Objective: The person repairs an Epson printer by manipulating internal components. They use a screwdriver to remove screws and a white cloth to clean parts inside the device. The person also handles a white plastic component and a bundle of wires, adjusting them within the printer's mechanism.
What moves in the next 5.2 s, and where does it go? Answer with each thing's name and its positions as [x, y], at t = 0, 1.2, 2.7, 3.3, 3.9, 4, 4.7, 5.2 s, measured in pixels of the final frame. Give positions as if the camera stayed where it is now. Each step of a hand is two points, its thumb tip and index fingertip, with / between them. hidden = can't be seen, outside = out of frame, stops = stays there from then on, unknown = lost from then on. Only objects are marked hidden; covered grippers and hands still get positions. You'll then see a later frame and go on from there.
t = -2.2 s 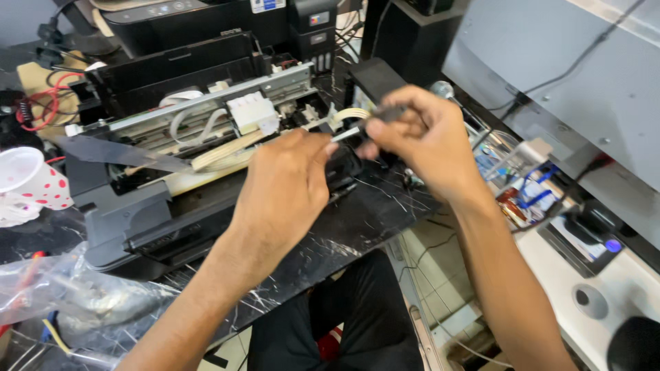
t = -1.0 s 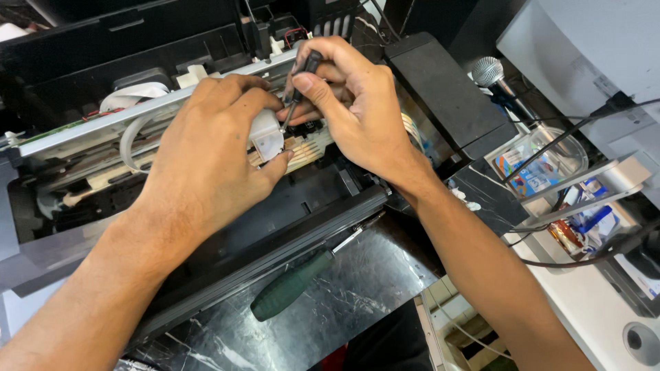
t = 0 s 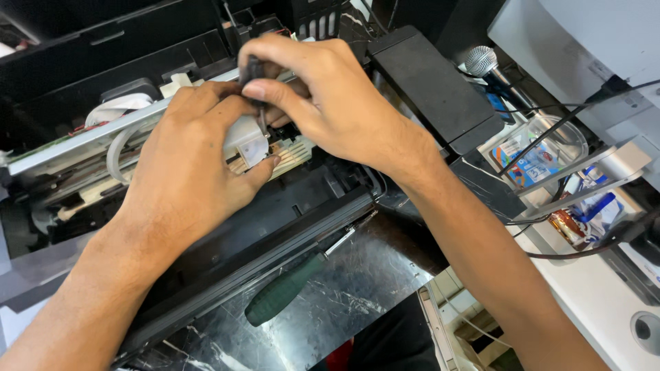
small black screwdriver: [256, 85] hidden hidden [253, 100] [279, 85] [287, 79] hidden hidden
left hand: [268, 163]/[261, 109] [255, 119]/[255, 107] [261, 88]/[229, 99] [264, 134]/[249, 119] [256, 146]/[251, 100] [255, 143]/[240, 82] [410, 242]/[399, 232] [405, 260]/[392, 253]
right hand: [245, 86]/[247, 85] [230, 88]/[265, 92] [209, 76]/[233, 43] [237, 64]/[247, 53] [279, 58]/[288, 44] [300, 36]/[313, 19] [417, 196]/[427, 179] [402, 196]/[398, 191]

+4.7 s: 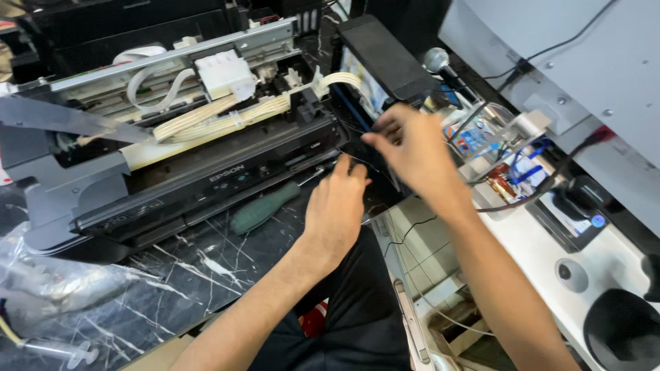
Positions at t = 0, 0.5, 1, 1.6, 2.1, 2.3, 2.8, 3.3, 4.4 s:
left hand: [367, 185]/[359, 179] [355, 177]/[347, 177] [235, 124]/[205, 73] [205, 114]/[222, 82] [204, 117]/[223, 83] [207, 118]/[219, 87] [196, 117]/[214, 84] [194, 119]/[217, 88] [210, 111]/[203, 78]
right hand: [369, 139]/[377, 126] [357, 139]/[354, 135] [212, 49]/[257, 67] [217, 70]/[237, 80] [218, 69]/[240, 79] [216, 69]/[252, 78] [212, 77]/[247, 85] [216, 77]/[248, 76] [214, 77]/[251, 91]

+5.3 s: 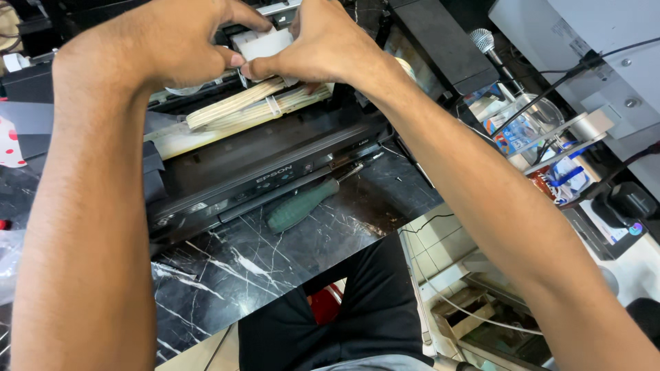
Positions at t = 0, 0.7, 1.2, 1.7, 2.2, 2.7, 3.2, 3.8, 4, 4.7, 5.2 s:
white plastic cover: [265, 47] [419, 15] [458, 39] stops
translucent plastic strip: [26, 116] [26, 116] [26, 116] [26, 116] [263, 78] [285, 78] [279, 77] [272, 82] [271, 82] [280, 79] [280, 79]
bundle of cream ink tubes: [245, 101] [245, 101] [245, 101] [245, 101] [245, 101] [286, 63] [280, 54] [274, 55] [274, 55] [280, 56] [281, 55]
left hand: [243, 64]/[265, 20] [383, 39]/[402, 16] [371, 36]/[394, 10] [91, 164]/[20, 132] [247, 100]/[253, 51] [259, 96]/[271, 76] [261, 94]/[268, 89] [263, 93]/[273, 70] [265, 89]/[272, 68] [270, 91]/[277, 70] [270, 87]/[273, 66]
right hand: [244, 73]/[284, 53] [414, 33]/[457, 9] [439, 50]/[481, 8] [383, 13]/outside [309, 42]/[296, 34] [299, 74]/[294, 62] [301, 69]/[294, 66] [300, 71]/[291, 64] stops

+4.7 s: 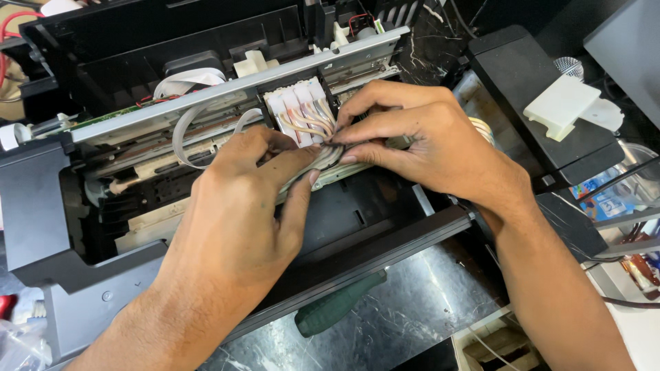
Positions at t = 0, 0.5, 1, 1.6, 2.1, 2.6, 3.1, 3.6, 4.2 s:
translucent plastic strip: [321, 160] [321, 160] [329, 161] [330, 156] [337, 152] [317, 163] [335, 156] [330, 161] [316, 162]
bundle of cream ink tubes: [326, 162] [328, 161] [331, 161] [333, 153] [339, 146] [333, 148] [333, 152] [330, 155] [325, 160]
left hand: [307, 178]/[317, 146] [307, 173]/[312, 140] [307, 178]/[316, 162] [266, 196]/[328, 159] [268, 212]/[333, 163] [265, 213]/[335, 156] [268, 207]/[332, 161] [286, 193]/[322, 171] [267, 197]/[308, 169]
right hand: [346, 157]/[332, 139] [347, 152]/[332, 139] [347, 157]/[338, 149] [349, 153]/[339, 146] [342, 137]/[345, 101] [334, 145]/[340, 104] [338, 151]/[336, 107] [334, 152]/[334, 110] [332, 151]/[330, 100]

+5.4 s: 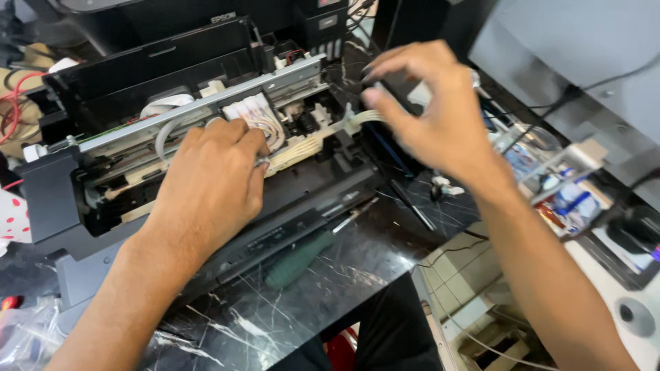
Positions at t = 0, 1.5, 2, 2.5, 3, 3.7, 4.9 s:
white plastic cover: [420, 96] [251, 108] [245, 107] [255, 124] [253, 124] [250, 126] [256, 128]
translucent plastic strip: hidden hidden hidden hidden [215, 161] [217, 171] [231, 156]
bundle of cream ink tubes: [280, 149] [254, 158] [254, 158] [254, 158] [250, 155] [248, 161] [248, 156]
left hand: [255, 167]/[257, 154] [234, 119]/[233, 82] [216, 126]/[215, 88] [217, 137]/[230, 114] [242, 166]/[230, 139] [240, 179]/[228, 161] [249, 170]/[243, 112]
right hand: [364, 96]/[369, 79] [258, 122]/[243, 83] [253, 103]/[235, 91] [265, 122]/[249, 110] [266, 107]/[249, 112] [269, 107]/[260, 124] [266, 123]/[251, 110]

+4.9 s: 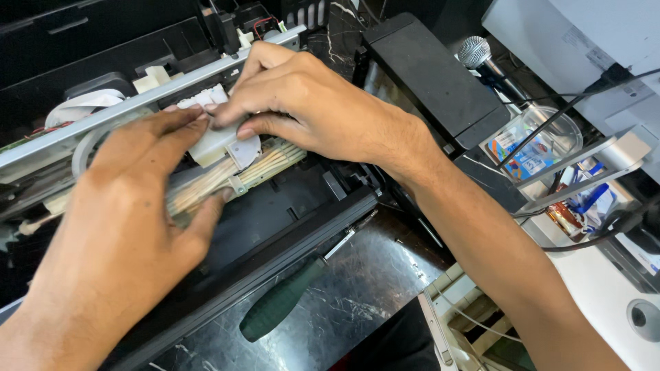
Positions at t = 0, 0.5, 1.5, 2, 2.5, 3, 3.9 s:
white plastic cover: [222, 141] [227, 134] [233, 136] [224, 134] [221, 134] [229, 140] [239, 138]
bundle of cream ink tubes: [214, 178] [220, 178] [267, 165] [217, 177] [218, 176] [246, 173] [246, 173]
left hand: [217, 201]/[201, 120] [243, 194]/[215, 106] [245, 182]/[230, 114] [243, 184]/[205, 114] [242, 195]/[200, 112] [241, 197]/[227, 108] [189, 180]/[227, 116]
right hand: [235, 136]/[211, 120] [260, 136]/[240, 95] [252, 120]/[257, 129] [242, 139]/[247, 115] [240, 137]/[238, 96] [238, 140]/[238, 100] [247, 128]/[251, 111]

